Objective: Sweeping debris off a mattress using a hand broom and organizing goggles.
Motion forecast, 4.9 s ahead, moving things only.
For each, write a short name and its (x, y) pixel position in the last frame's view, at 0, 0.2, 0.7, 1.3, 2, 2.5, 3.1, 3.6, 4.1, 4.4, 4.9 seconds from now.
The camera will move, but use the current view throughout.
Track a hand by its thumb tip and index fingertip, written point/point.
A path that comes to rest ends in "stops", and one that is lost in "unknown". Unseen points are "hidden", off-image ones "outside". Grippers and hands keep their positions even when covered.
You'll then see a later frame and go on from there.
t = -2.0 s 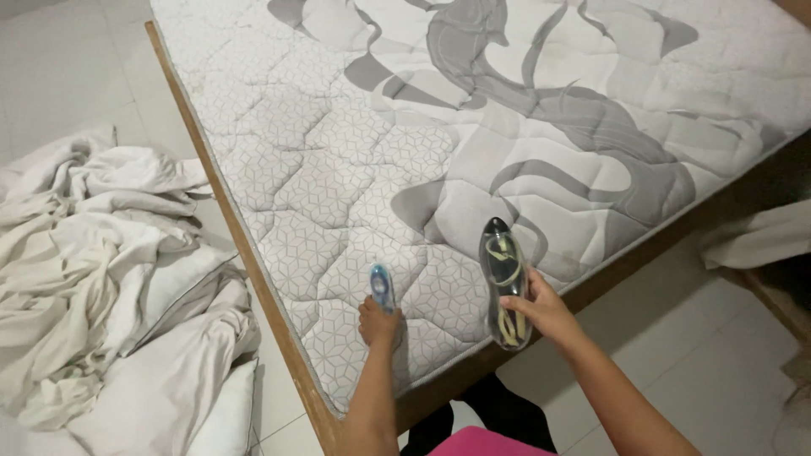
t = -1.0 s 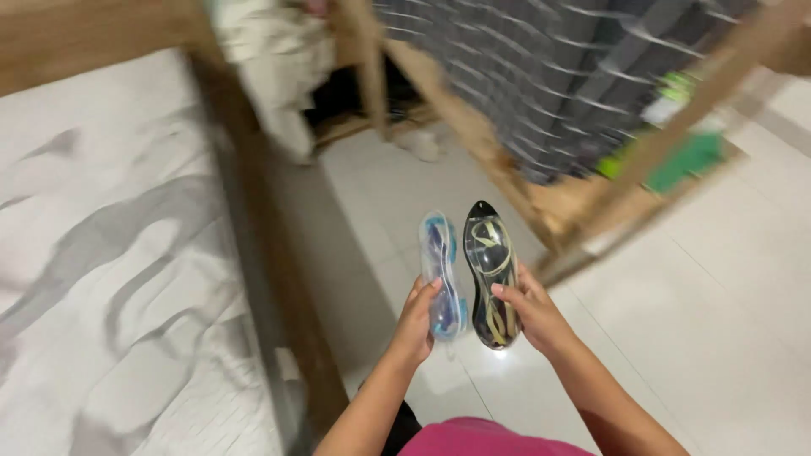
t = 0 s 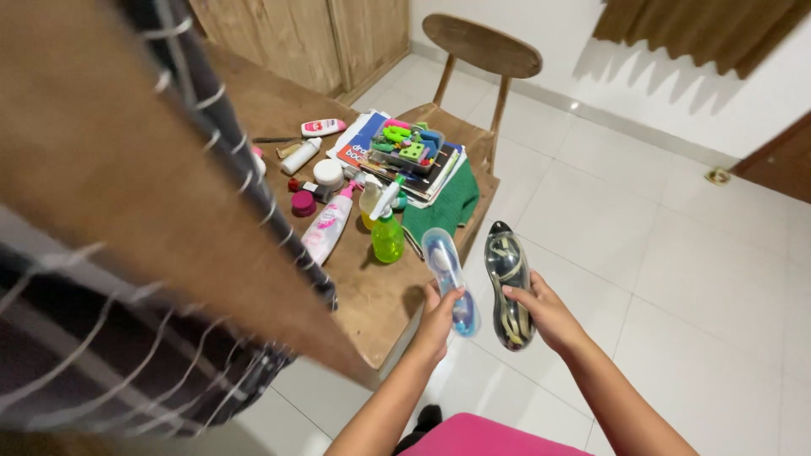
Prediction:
blue goggles in clear case: (450, 281) (433, 222) (368, 192) (368, 185) (361, 173) (332, 326) (342, 324) (380, 351) hidden hidden hidden
black and yellow goggles in case: (509, 286) (477, 213) (402, 157) (385, 154) (404, 129) (368, 273) (371, 295) (441, 352) (441, 352) hidden hidden
left hand: (459, 289)/(449, 278) (444, 233)/(427, 229) (374, 199)/(363, 203) (367, 193)/(363, 198) (371, 212)/(343, 207) (331, 337)/(322, 343) (364, 330)/(324, 344) outside outside outside outside
right hand: (508, 289)/(507, 273) (476, 220)/(472, 210) (398, 177)/(387, 171) (371, 177)/(369, 165) (396, 165)/(355, 155) (354, 299)/(334, 274) (356, 313)/(338, 287) outside outside outside outside

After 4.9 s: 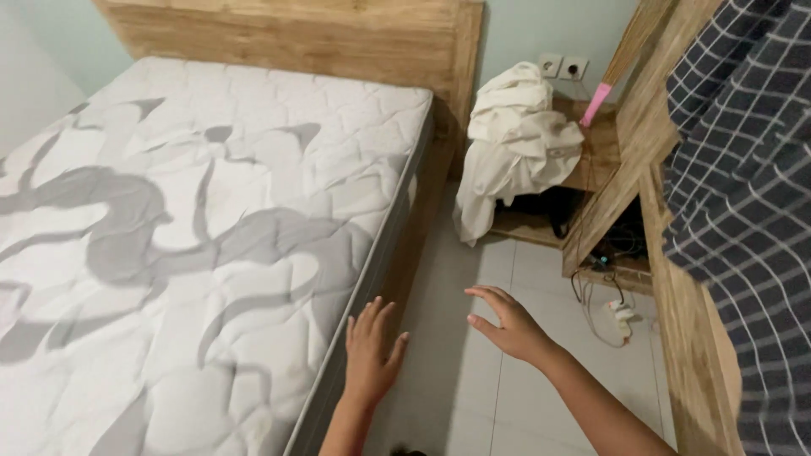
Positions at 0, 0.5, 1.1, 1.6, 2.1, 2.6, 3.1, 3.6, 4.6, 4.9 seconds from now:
stick hand broom with pink handle: (620, 61) (620, 61) (691, 76) (692, 94) (486, 77) (345, 117) (339, 106) (283, 229) (353, 111) (337, 275)
left hand: (403, 335)/(388, 306) (430, 231)/(420, 205) (508, 157)/(498, 142) (525, 130)/(518, 116) (484, 104)/(482, 106) (342, 140)/(344, 139) (307, 199)/(299, 201) (319, 160)/(313, 164) (330, 158)/(322, 158) (337, 153)/(330, 155)
right hand: (470, 319)/(467, 292) (524, 205)/(528, 185) (650, 140)/(656, 143) (654, 139)/(662, 142) (502, 96)/(497, 92) (415, 180)/(395, 139) (390, 138)/(381, 120) (383, 228)/(358, 236) (389, 173)/(390, 170) (415, 248)/(400, 255)

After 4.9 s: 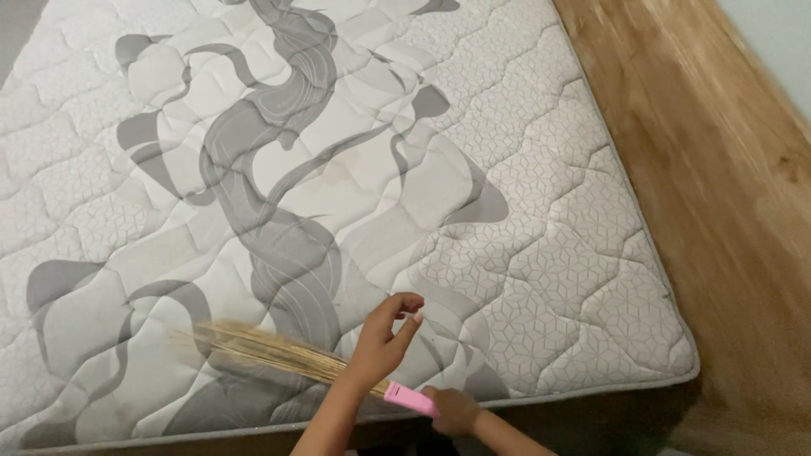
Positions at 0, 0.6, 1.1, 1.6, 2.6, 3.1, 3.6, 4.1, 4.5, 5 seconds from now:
stick hand broom with pink handle: (317, 366) (319, 350) (540, 198) (373, 166) (440, 169) (433, 184) (451, 182) (398, 162) (239, 307) (382, 180)
left hand: (418, 314)/(418, 301) (356, 368)/(358, 348) (270, 365)/(274, 349) (260, 324)/(264, 311) (213, 301)/(222, 290) (232, 305)/(241, 292) (281, 306)/(285, 290) (259, 317)/(261, 301) (207, 333)/(212, 316) (88, 360)/(98, 345)
right hand: (439, 411)/(429, 390) (389, 451)/(385, 432) (529, 278)/(555, 262) (435, 240)/(434, 208) (458, 236)/(473, 206) (479, 244)/(475, 217) (459, 245)/(471, 220) (429, 257)/(436, 227) (293, 359)/(283, 331) (353, 243)/(364, 242)

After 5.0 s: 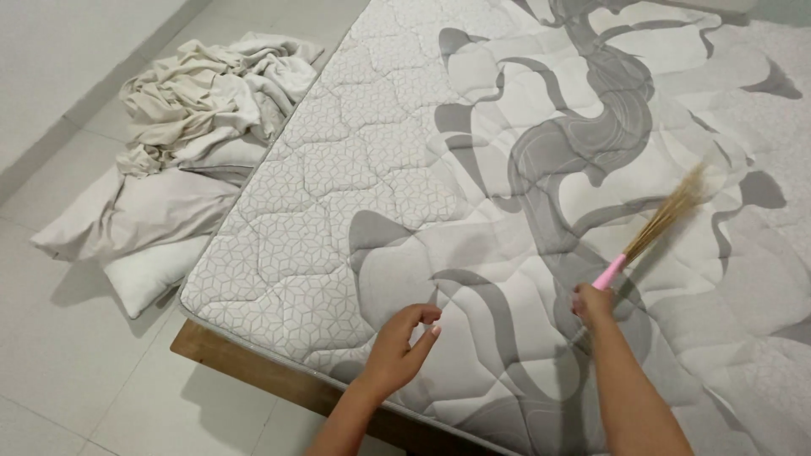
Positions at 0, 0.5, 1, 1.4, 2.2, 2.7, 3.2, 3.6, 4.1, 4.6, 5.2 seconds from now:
stick hand broom with pink handle: (646, 237) (308, 308) (538, 313) (552, 293) (673, 417) (555, 394) (364, 386) (709, 389) (286, 338) (546, 292) (497, 231)
left hand: (436, 328)/(437, 315) (413, 317)/(415, 300) (464, 340)/(468, 324) (519, 398)/(529, 381) (522, 437)/(533, 420) outside/(546, 442) outside/(527, 447) (451, 437)/(458, 416) (342, 372)/(350, 353) (257, 318)/(266, 304) (246, 262)/(255, 250)
right hand: (577, 285)/(585, 288) (430, 371)/(412, 339) (503, 402)/(517, 385) (551, 440)/(566, 427) outside outside outside (610, 450)/(610, 450) (391, 426)/(388, 410) (471, 327)/(470, 332) (453, 309)/(459, 314)

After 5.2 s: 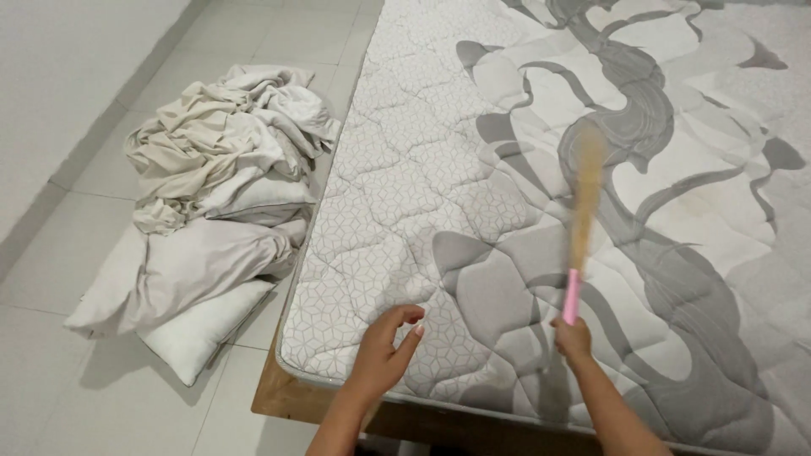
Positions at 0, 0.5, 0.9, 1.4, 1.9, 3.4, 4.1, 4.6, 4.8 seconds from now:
stick hand broom with pink handle: (580, 234) (372, 276) (652, 359) (389, 288) (415, 285) (583, 348) (587, 272) (423, 93) (562, 135)
left hand: (419, 328)/(419, 312) (349, 310)/(355, 296) (312, 310)/(320, 296) (295, 292)/(304, 278) (245, 244)/(260, 234) (393, 80)/(406, 80) (436, 49)/(448, 51) (448, 42)/(460, 43) (455, 21)/(467, 24)
right hand: (553, 320)/(558, 324) (442, 382)/(440, 369) (552, 374)/(550, 378) (419, 385)/(428, 373) (355, 359)/(367, 359) (502, 310)/(498, 319) (491, 269)/(492, 280) (415, 169)/(422, 168) (474, 191)/(488, 195)

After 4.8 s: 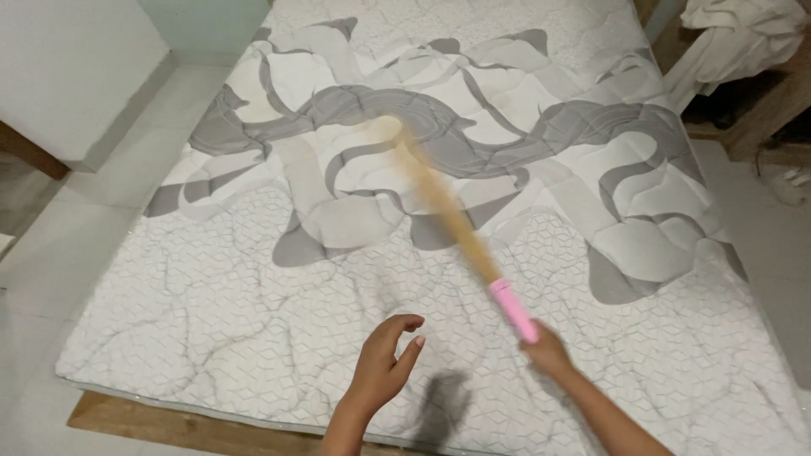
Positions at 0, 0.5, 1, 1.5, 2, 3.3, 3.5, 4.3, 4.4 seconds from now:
stick hand broom with pink handle: (463, 237) (370, 273) (574, 292) (224, 326) (535, 413) (370, 210) (498, 233) (443, 226) (384, 223)
left hand: (421, 338)/(420, 321) (281, 290)/(286, 275) (268, 296)/(280, 282) (237, 318)/(251, 303) (219, 353)/(237, 339) (112, 262)/(129, 251) (140, 249)/(155, 241) (129, 224)/(144, 217) (121, 217)/(135, 210)
right hand: (520, 344)/(522, 327) (373, 356)/(387, 344) (510, 356)/(510, 366) (314, 415)/(318, 400) outside (354, 302)/(371, 298) (437, 281)/(447, 297) (382, 275)/(379, 283) (333, 289)/(333, 298)

